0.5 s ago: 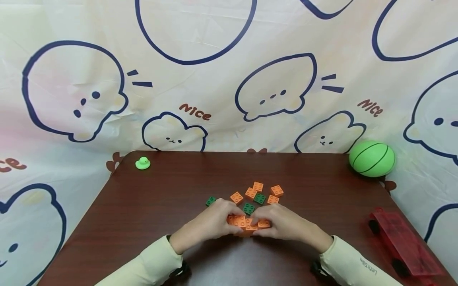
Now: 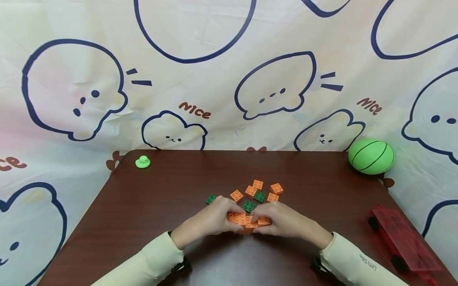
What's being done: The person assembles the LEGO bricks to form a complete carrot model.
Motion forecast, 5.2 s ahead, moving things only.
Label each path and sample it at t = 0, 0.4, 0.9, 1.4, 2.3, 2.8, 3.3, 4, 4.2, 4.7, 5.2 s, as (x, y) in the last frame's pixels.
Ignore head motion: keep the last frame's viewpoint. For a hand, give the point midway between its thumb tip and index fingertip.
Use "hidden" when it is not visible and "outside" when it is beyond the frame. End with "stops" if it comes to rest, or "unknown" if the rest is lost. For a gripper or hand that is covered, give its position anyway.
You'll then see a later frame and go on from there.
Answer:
orange square LEGO brick: hidden (286, 221) (286, 221) (283, 216) (259, 208) (252, 215) (250, 219) (249, 219) (248, 219) hidden hidden
right hand: (248, 229) (261, 211) (276, 222) (273, 220) (254, 213) (246, 222) (247, 226) (248, 227) (249, 228) stops

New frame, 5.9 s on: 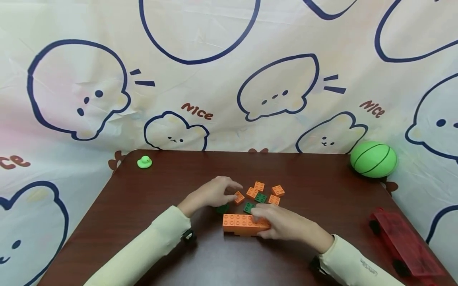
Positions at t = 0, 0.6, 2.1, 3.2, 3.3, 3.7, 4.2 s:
orange square LEGO brick: (238, 197) (238, 198) (235, 216) stops
left hand: (236, 194) (237, 199) (235, 218) stops
right hand: (253, 231) (253, 231) (254, 231) (253, 231) (254, 231) (253, 232) (258, 214)

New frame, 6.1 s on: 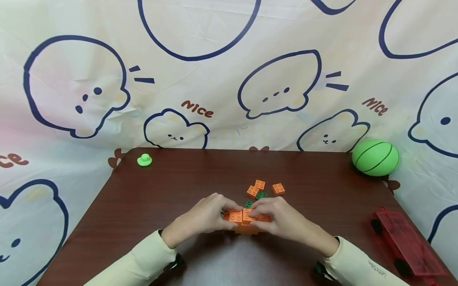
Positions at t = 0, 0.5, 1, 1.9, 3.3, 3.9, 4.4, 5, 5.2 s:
orange square LEGO brick: (278, 188) (278, 188) (278, 188) (278, 188) (269, 197) (261, 215) stops
right hand: (245, 221) (245, 225) (247, 228) (261, 199) (265, 203) (258, 223) (256, 225) (257, 226) (259, 229)

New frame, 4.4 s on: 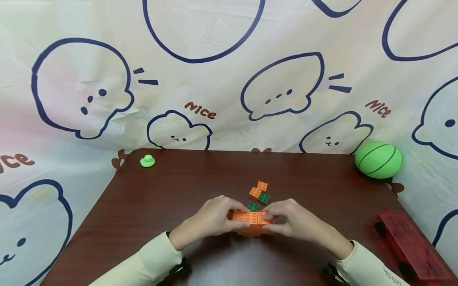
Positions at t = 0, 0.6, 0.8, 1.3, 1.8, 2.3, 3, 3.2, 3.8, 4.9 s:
orange square LEGO brick: (255, 192) (255, 192) (255, 192) (255, 192) (255, 192) (255, 192) (256, 193) (247, 193) (240, 195) (244, 213)
left hand: (246, 221) (246, 221) (246, 220) (246, 220) (246, 220) (246, 220) (246, 195) (241, 198) (235, 196) (243, 215)

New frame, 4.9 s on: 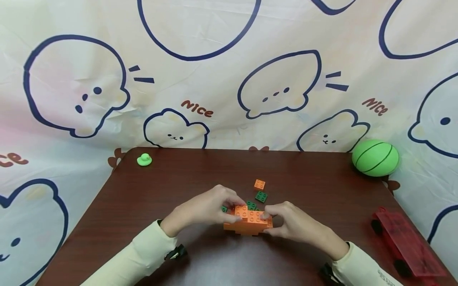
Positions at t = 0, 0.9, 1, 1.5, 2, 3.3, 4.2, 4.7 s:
orange square LEGO brick: (260, 184) (260, 184) (260, 184) (260, 184) (260, 184) (258, 185) (261, 189) (258, 210)
right hand: (260, 229) (260, 228) (260, 228) (261, 228) (260, 228) (256, 188) (258, 194) (255, 218)

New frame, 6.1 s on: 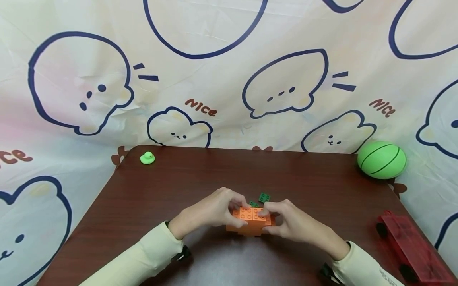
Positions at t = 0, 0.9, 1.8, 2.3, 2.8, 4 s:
green square LEGO brick: (264, 198) (264, 198) (264, 198) (265, 199) (267, 196) (266, 211)
right hand: (258, 226) (258, 226) (261, 199) (258, 202) (262, 201) (261, 221)

